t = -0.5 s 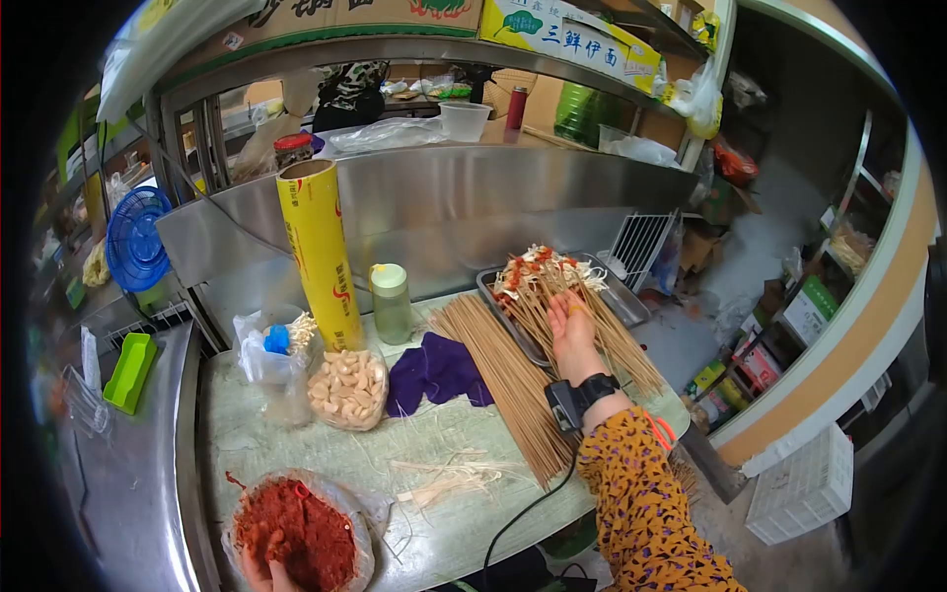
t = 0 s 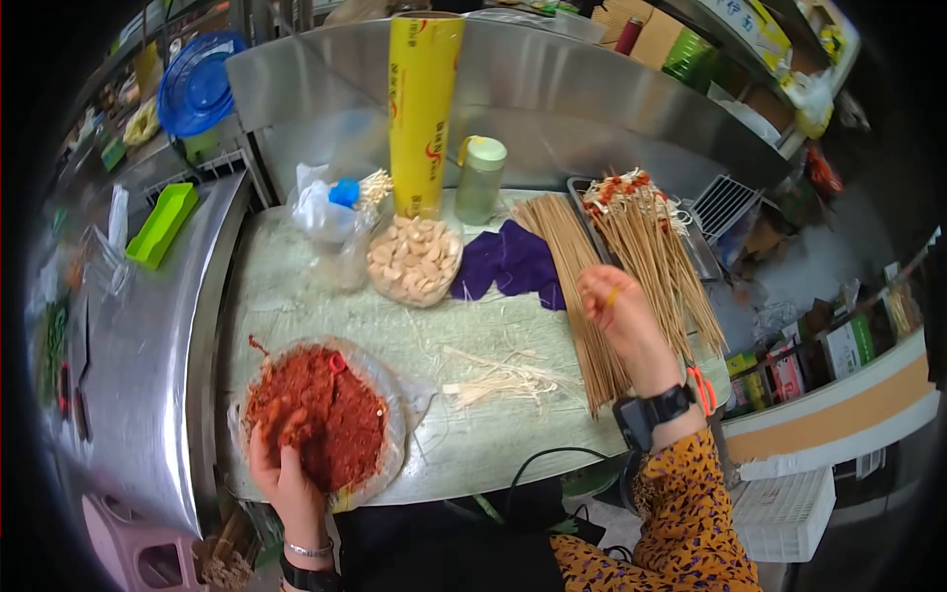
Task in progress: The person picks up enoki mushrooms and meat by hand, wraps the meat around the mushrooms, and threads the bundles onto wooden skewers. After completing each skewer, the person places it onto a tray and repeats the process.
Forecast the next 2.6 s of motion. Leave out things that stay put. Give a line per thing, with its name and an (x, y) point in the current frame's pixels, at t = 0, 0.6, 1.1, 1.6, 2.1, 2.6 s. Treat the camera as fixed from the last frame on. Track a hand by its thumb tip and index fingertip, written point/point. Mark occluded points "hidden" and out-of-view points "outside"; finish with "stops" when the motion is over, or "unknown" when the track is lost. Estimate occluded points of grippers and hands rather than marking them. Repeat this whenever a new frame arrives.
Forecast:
thin white enoki mushroom strand: (471, 357) (451, 347) (564, 312) (521, 370) hidden hidden
right hand: (593, 278)/(585, 277) (457, 346)/(454, 333) (568, 276)/(570, 270) (530, 360)/(531, 356) (537, 320)/(533, 314) (538, 339)/(534, 334)

